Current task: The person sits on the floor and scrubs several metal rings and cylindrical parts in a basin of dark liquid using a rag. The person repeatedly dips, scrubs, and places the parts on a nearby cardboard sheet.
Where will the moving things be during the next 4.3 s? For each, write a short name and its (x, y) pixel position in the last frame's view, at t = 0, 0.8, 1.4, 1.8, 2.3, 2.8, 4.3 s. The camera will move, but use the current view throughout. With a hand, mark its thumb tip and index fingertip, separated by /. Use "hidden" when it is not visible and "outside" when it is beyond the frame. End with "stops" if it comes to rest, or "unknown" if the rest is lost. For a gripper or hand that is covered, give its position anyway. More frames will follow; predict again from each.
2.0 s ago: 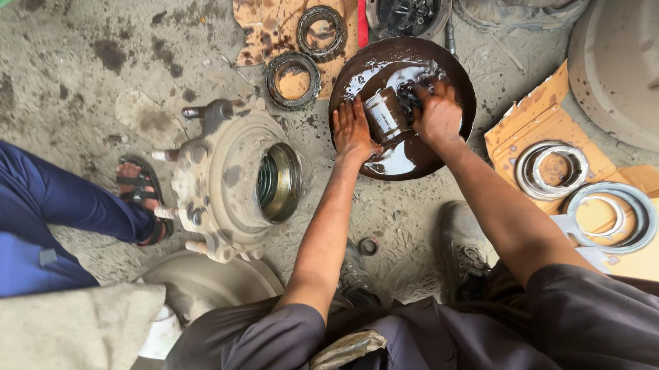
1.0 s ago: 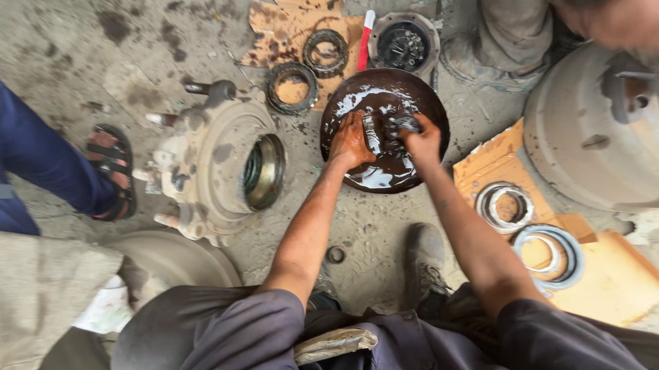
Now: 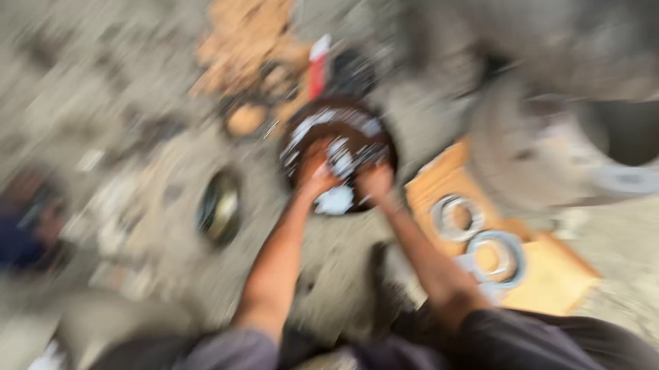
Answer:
cylindrical steel sleeve: (338, 159) (343, 153) (344, 156) (342, 155) (346, 155) (322, 152) (334, 151)
dark soaked rag: (369, 157) (353, 142) (360, 151) (350, 144) (364, 158) (330, 147) (362, 146)
left hand: (343, 183)/(327, 136) (349, 180)/(338, 136) (338, 169)/(338, 128) (343, 165)/(339, 129) (342, 180)/(332, 132) (320, 158)/(325, 127) (339, 145)/(315, 130)
right hand: (363, 164)/(370, 168) (359, 145)/(365, 127) (361, 155)/(370, 141) (353, 158)/(353, 134) (369, 161)/(377, 153) (335, 169)/(332, 144) (362, 158)/(368, 143)

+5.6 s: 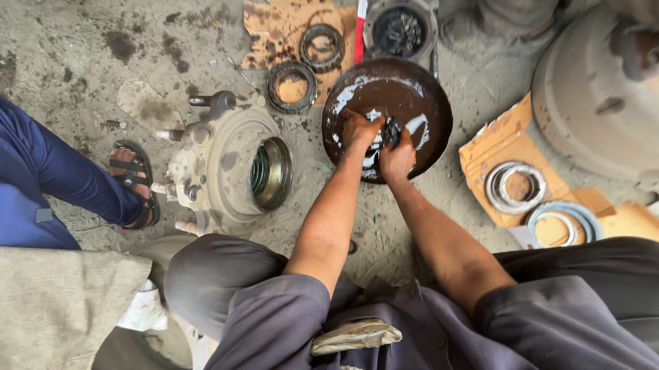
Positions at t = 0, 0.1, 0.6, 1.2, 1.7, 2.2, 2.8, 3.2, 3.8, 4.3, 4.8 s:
cylindrical steel sleeve: (371, 128) (373, 130) (374, 128) (383, 121) (385, 129) (377, 126) (369, 124) (361, 121) (378, 129) (379, 133) (382, 138)
dark soaked rag: (391, 134) (392, 133) (408, 135) (403, 118) (385, 150) (395, 136) (397, 147) (392, 152) (392, 114) (395, 140) (395, 135)
left hand: (386, 121)/(342, 111) (387, 122)/(340, 113) (379, 113)/(368, 116) (372, 105)/(380, 108) (367, 109)/(368, 116) (377, 108)/(368, 119) (361, 107)/(358, 111) (376, 124)/(351, 108) (386, 156)/(368, 110) (387, 156)/(378, 109) (390, 160)/(382, 112)
right hand: (392, 145)/(400, 132) (393, 141)/(399, 129) (408, 151)/(407, 132) (400, 123)/(403, 115) (383, 154)/(381, 142) (394, 148)/(386, 135) (402, 142)/(400, 142) (395, 168)/(391, 137) (395, 121)/(394, 100) (401, 144)/(387, 134) (407, 134)/(393, 131)

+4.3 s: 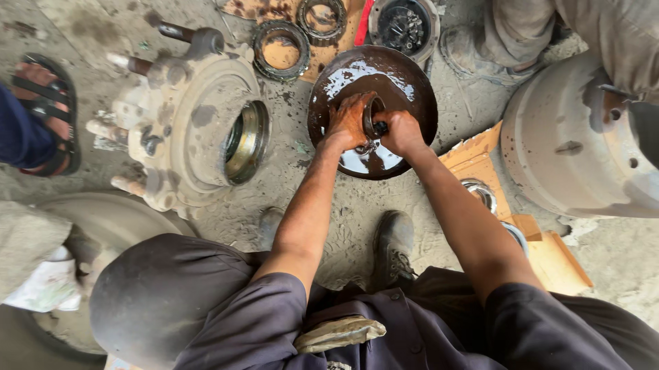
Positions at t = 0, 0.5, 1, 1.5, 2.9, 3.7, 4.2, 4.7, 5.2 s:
cylindrical steel sleeve: (366, 117) (367, 123) (367, 125) (377, 121) (373, 127) (364, 113) (356, 108) (358, 110) (351, 102)
dark soaked rag: (380, 128) (381, 123) (384, 125) hidden hidden (377, 112) (415, 100) (385, 120) (380, 124)
left hand: (369, 143)/(371, 91) (370, 148)/(374, 96) (368, 148)/(376, 100) (369, 141)/(391, 96) (367, 155)/(393, 108) (362, 142)/(370, 92) (354, 140)/(352, 87) (356, 140)/(350, 87) (366, 124)/(338, 85)
right hand: (385, 134)/(374, 120) (393, 126)/(380, 119) (381, 134)/(379, 121) (376, 146)/(372, 141) (368, 145)/(362, 136) (385, 110)/(379, 106) (429, 82)/(424, 86) (371, 143)/(382, 109) (384, 131)/(381, 118)

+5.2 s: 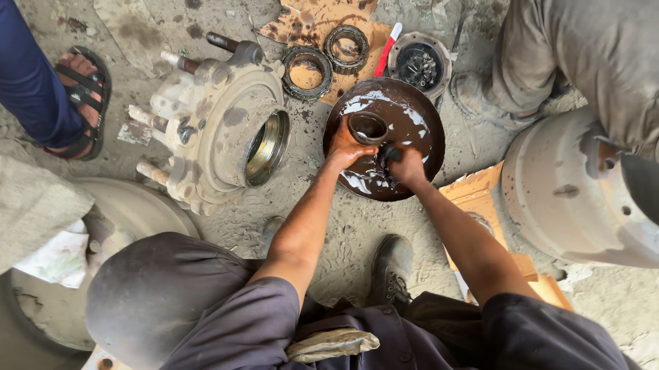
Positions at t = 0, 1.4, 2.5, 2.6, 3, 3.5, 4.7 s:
cylindrical steel sleeve: (367, 132) (380, 140) (369, 123) (370, 123) (377, 123) (379, 129) (371, 131)
dark soaked rag: (390, 155) hidden (382, 155) (386, 159) (389, 154) (407, 137) (395, 162)
left hand: (379, 153)/(356, 114) (376, 120)/(369, 132) (351, 102)/(362, 113) (352, 103)/(363, 113) (367, 108)/(372, 108) (385, 151)/(374, 112) (365, 153)/(374, 109)
right hand: (393, 162)/(392, 150) (386, 162)/(385, 160) (385, 172)/(388, 143) (388, 162)/(388, 148) (404, 136)/(401, 127) (417, 116)/(415, 110) (394, 155)/(408, 144)

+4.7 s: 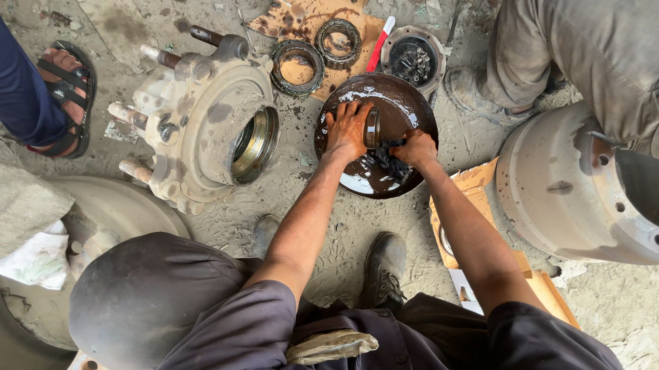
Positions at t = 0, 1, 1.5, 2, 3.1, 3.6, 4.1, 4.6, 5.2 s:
cylindrical steel sleeve: (364, 127) (385, 127) (390, 127) (443, 169) (492, 293) (492, 279) (487, 276) stops
dark soaked rag: (389, 158) (387, 173) (387, 173) (387, 173) (396, 162) (389, 154) (378, 156) (372, 150) (354, 152)
left hand: (358, 150)/(367, 105) (384, 155)/(369, 98) (391, 155)/(379, 100) (430, 170)/(434, 128) (399, 154)/(394, 133) (383, 163)/(386, 134) (366, 151)/(371, 137) (398, 81)/(399, 72) (386, 43)/(371, 41)
right hand: (388, 151)/(402, 140) (410, 121)/(400, 119) (415, 113)/(400, 128) (466, 180)/(462, 187) (507, 306)/(497, 310) (512, 274)/(520, 292) (391, 178)/(391, 155) (368, 158)/(366, 152) (368, 160)/(363, 159)

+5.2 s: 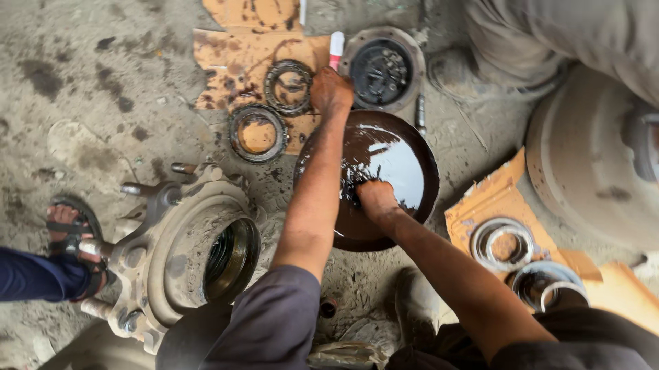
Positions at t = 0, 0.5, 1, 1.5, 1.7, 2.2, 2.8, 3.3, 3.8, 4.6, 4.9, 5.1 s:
red and white handled tool: (336, 53) (349, 64) (338, 108) (338, 108) (338, 108) (338, 108) (338, 108) (338, 108) (338, 108) (338, 108) (338, 108) hidden
round flanged metal hub cap: (382, 70) (382, 70) (361, 63) (358, 68) stops
handful of small bolts and washers: (384, 74) (384, 74) (360, 66) (368, 74) (368, 74) (368, 67) (368, 70) (366, 73) (362, 73) (350, 68) (333, 61) (324, 71)
left hand: (349, 78)/(333, 81) (364, 72)/(361, 78) (329, 71)/(331, 79) (337, 70)/(334, 63) (368, 76)/(373, 50) (367, 82)/(386, 62) (363, 94)/(386, 70) (356, 91)/(383, 76) (357, 86)/(377, 75) (351, 50)/(354, 55) (330, 39)/(336, 48) (322, 45)/(328, 55)
right hand: (370, 199)/(365, 198) (370, 200)/(370, 198) (374, 199)/(371, 200) (368, 199)/(365, 198) (363, 199)/(361, 198) (362, 198)/(359, 198) (359, 197)/(356, 196) (367, 199)/(365, 196) (369, 199)/(368, 197) (363, 204)/(365, 198) (369, 205)/(376, 194) (352, 151)/(353, 146)

